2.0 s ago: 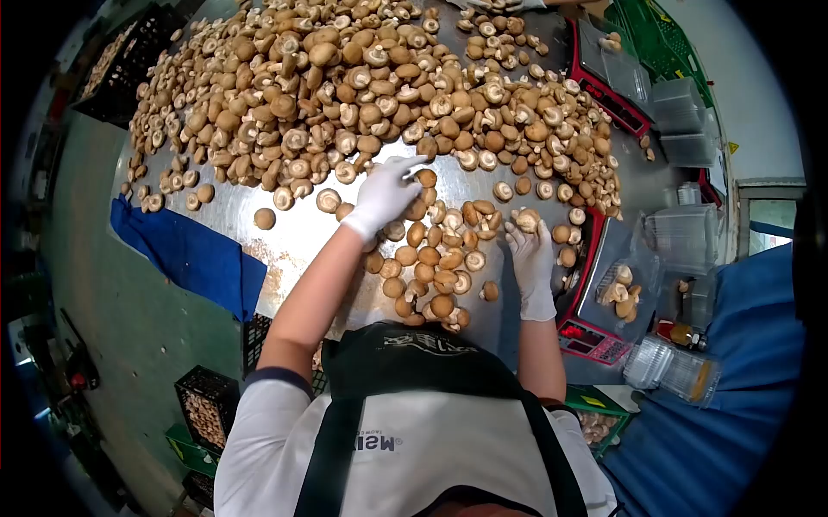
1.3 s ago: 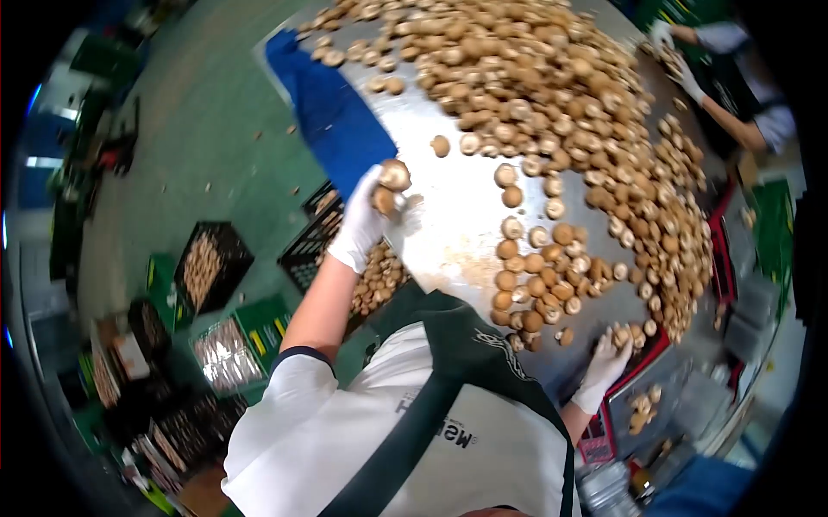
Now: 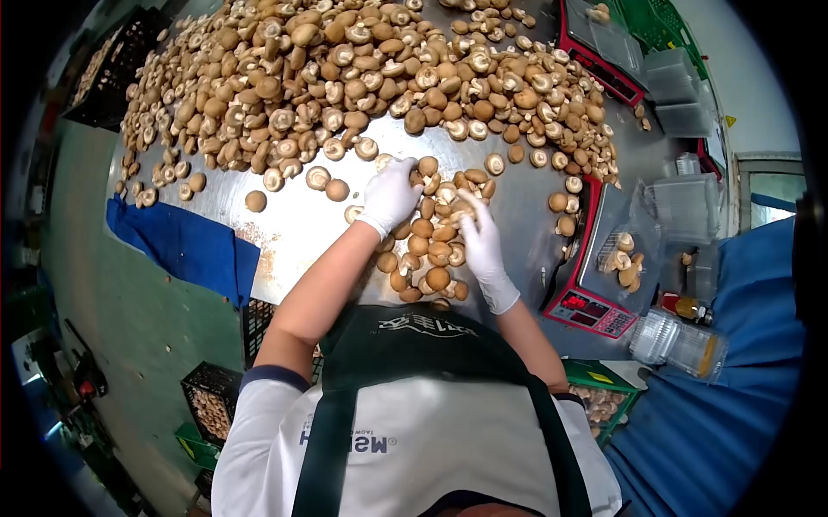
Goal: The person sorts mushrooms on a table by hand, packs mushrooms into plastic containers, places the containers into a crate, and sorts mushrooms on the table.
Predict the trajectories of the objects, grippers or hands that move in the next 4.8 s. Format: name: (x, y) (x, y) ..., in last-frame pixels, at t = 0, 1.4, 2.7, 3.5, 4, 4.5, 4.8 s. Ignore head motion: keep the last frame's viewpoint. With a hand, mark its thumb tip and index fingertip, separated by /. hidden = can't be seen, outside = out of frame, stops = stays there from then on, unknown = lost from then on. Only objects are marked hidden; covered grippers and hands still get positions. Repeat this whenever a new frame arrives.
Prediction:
handful of brown mushrooms: hidden (397, 265) (412, 274) (389, 249) (483, 240) (634, 270) (626, 271)
few brown mushrooms: hidden hidden (492, 198) (478, 197) (530, 243) (643, 266) hidden
left hand: (421, 185)/(413, 163) (397, 239)/(415, 245) (417, 256)/(430, 257) (373, 223)/(411, 222) (497, 225)/(514, 224) (627, 294)/(655, 267) (492, 205)/(495, 166)
right hand: (462, 211)/(460, 191) (437, 258)/(435, 251) (417, 266)/(414, 254) (488, 188)/(468, 172) (526, 254)/(528, 220) (646, 278)/(651, 267) (612, 221)/(625, 199)

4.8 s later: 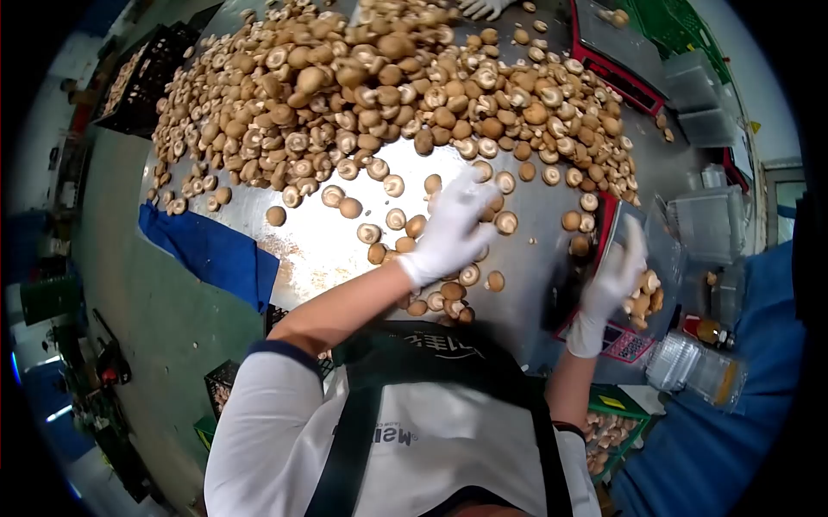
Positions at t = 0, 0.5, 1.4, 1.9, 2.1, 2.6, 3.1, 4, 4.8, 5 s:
round brown mushroom: hidden hidden (423, 184) (460, 169) (482, 195) hidden hidden hidden hidden hidden
left hand: (489, 227)/(492, 188) (407, 191)/(389, 158) (370, 178)/(362, 159) (344, 162)/(357, 156) (374, 163)/(371, 161) (310, 210)/(295, 192) (230, 309)/(216, 305) (410, 244)/(411, 233) (338, 223)/(360, 221) (311, 207)/(307, 187)
right hand: (615, 244)/(629, 219) (430, 175)/(437, 153) (422, 187)/(424, 169) (472, 172)/(466, 154) (505, 182)/(485, 172) (488, 214)/(476, 203) (494, 275)/(496, 258) (474, 194)/(485, 176) (377, 195)/(375, 177) (379, 197)/(378, 184)

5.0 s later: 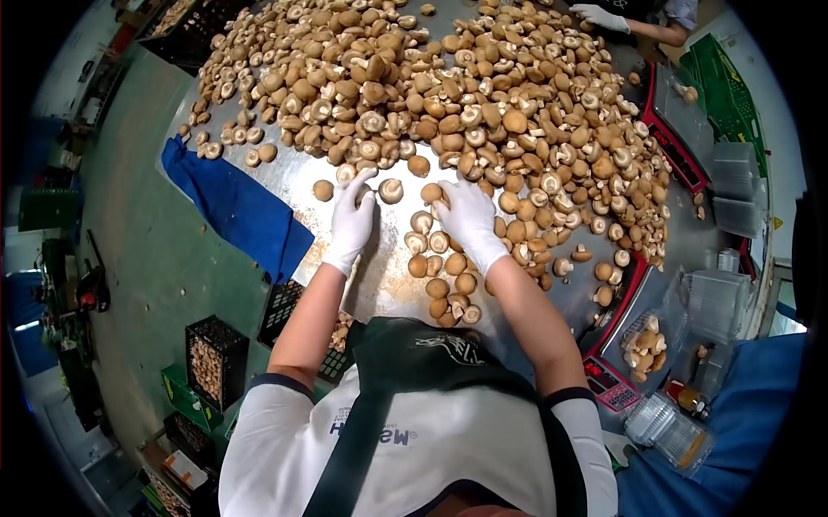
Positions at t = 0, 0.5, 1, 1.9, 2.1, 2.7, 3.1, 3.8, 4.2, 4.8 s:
large brown mushroom: hidden (376, 188) (384, 211) (248, 284) (260, 254) hidden hidden hidden hidden hidden
handful of brown mushrooms: hidden hidden hidden hidden hidden (467, 221) (408, 225) (437, 310) (454, 323) (454, 359)
brown mushroom cap: hidden hidden hidden hidden hidden hidden hidden hidden (451, 204) (509, 257)
left hand: (371, 193)/(371, 171) (388, 192)/(374, 174) (385, 212)/(397, 205) (249, 281)/(252, 277) (261, 250)/(264, 243) (474, 229)/(466, 213) (391, 199)/(424, 206) (443, 278)/(461, 294) (451, 332)/(478, 301) (450, 376)/(479, 354)
right hand: (443, 203)/(444, 189) (457, 179)/(462, 158) (449, 215)/(455, 184) (441, 295)/(435, 267) (508, 270)/(512, 254) (493, 205)/(496, 195) (483, 174)/(485, 150) (460, 299)/(448, 273) (454, 214)/(456, 192) (508, 266)/(521, 234)

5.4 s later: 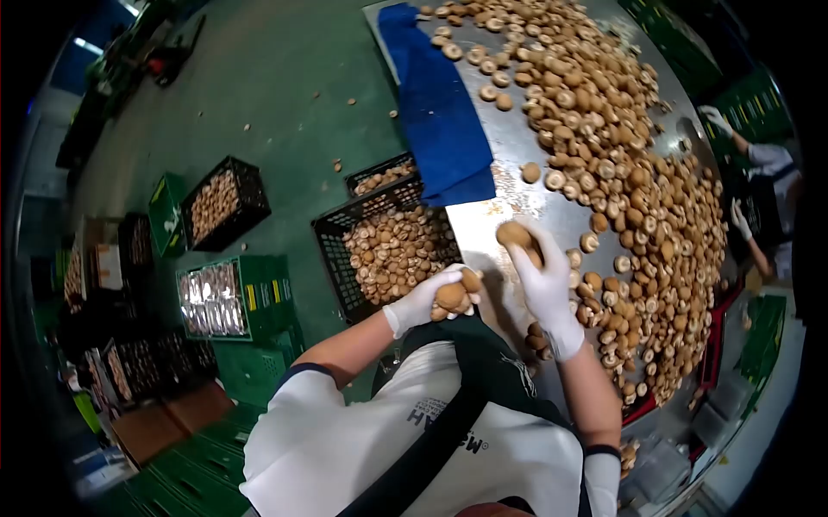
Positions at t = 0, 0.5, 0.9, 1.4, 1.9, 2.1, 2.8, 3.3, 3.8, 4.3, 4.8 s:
handful of brown mushrooms: (454, 296) (503, 312) (646, 477) (626, 472) (626, 472) (626, 472) (626, 472) (626, 472) hidden hidden hidden
brown mushroom cap: (516, 238) (525, 309) hidden hidden hidden hidden hidden hidden hidden hidden hidden
round brown mushroom: hidden hidden hidden hidden hidden hidden (630, 470) (574, 393) (571, 409) stops
left hand: (458, 269)/(477, 274) (506, 294)/(513, 294) (643, 483)/(652, 474) (616, 478)/(652, 471) (585, 362)/(610, 354) (569, 357)/(594, 351) (590, 363)/(607, 360) (586, 361)/(600, 358) (584, 362)/(598, 361) (589, 358)/(601, 356) (586, 377)/(593, 376)
right hand: (512, 247)/(517, 222) (518, 320)/(532, 294) (636, 483)/(652, 479) (614, 497)/(623, 497) (564, 502)/(567, 503) (533, 462)/(540, 470) (633, 476)/(646, 471) (570, 408)/(591, 399) (613, 483)/(624, 487) (636, 492)/(639, 490) (554, 512)/(561, 507)

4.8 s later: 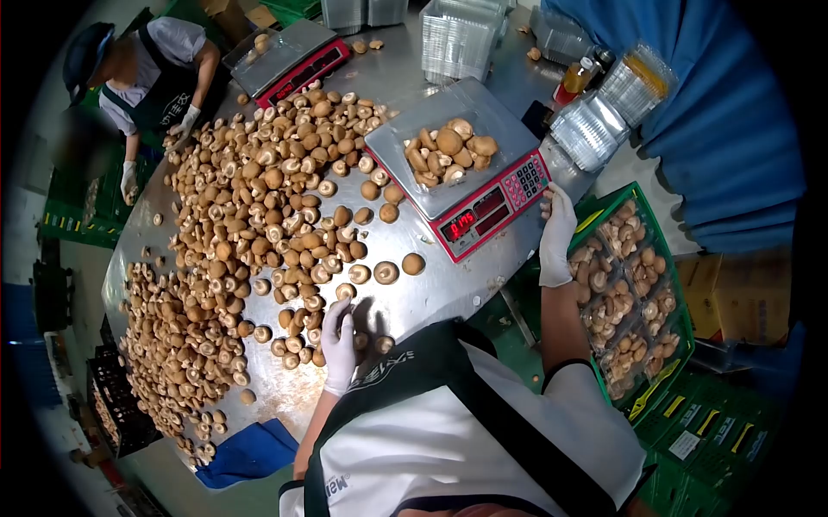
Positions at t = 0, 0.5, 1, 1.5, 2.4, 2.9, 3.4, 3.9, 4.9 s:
clear plastic clamshell container: (449, 151) (436, 154) (459, 142) (459, 153) (476, 223) (524, 185) (498, 198) (706, 410) (672, 406)
green crate of packed mushrooms: (621, 300) (621, 300) (621, 300) (621, 300) (621, 300) (621, 300) (621, 300) (621, 300) (628, 317)
left hand: (349, 316)/(348, 301) (377, 133)/(380, 133) (409, 164)/(396, 142) (418, 192)/(412, 180) (471, 514)/(529, 471) (304, 347)/(287, 280) (381, 220)/(386, 200) (461, 287)/(467, 276) (587, 221)/(578, 209)
right hand: (557, 192)/(549, 182) (445, 155)/(443, 123) (533, 132)/(521, 119) (500, 161)/(504, 140) (530, 205)/(525, 196) (492, 146)/(492, 152) (469, 148)/(468, 144) (695, 401)/(701, 391) (655, 389)/(654, 387)

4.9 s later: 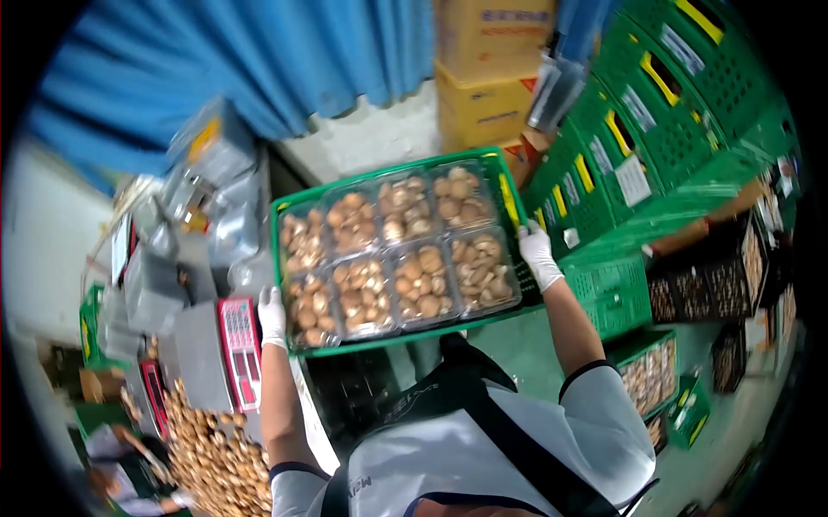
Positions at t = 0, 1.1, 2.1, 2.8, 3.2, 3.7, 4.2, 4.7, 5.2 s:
clear plastic clamshell container: (481, 269) (632, 454) (718, 428) (704, 387) (699, 377) (692, 387) (692, 387) hidden hidden
green crate of packed mushrooms: (399, 252) (590, 364) (699, 393) (679, 388) (674, 384) (666, 387) (658, 404) (658, 404) hidden
left hand: (273, 287)/(269, 284) (513, 238)/(512, 248) (662, 347)/(657, 352) (625, 424)/(629, 430) (620, 427)/(625, 432) (626, 424)/(625, 429) (626, 427)/(619, 426) (543, 454)/(538, 452) (509, 407)/(505, 404)
right hand: (519, 223)/(520, 220) (631, 428)/(627, 429) (715, 410)/(710, 412) (703, 372)/(706, 373) (705, 356)/(702, 360) (707, 360)/(706, 360) (701, 342)/(703, 335) (587, 358)/(581, 349) (463, 282)/(455, 278)

